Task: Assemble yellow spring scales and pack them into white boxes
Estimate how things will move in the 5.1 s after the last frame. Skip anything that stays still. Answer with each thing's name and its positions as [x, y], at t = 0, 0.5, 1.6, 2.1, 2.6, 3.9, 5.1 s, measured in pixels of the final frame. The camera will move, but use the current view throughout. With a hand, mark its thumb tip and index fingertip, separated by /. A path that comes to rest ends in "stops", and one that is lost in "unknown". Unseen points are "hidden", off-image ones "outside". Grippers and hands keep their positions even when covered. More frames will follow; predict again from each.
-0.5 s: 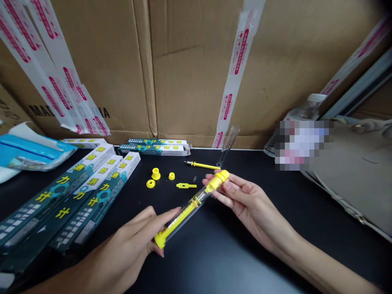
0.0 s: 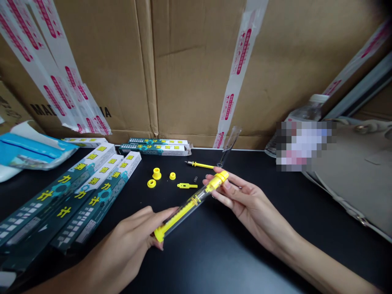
left hand: [161, 219]/[180, 213] [160, 224]/[179, 224] [166, 217]/[181, 233] [167, 220]/[181, 233] [167, 216]/[180, 237] [155, 236]/[182, 221] [162, 234]/[181, 231]
right hand: [222, 179]/[215, 168] [224, 178]/[224, 181] [223, 180]/[213, 174] [223, 179]/[215, 169] [223, 180]/[218, 177] [225, 179]/[221, 177] [225, 178]/[217, 169]

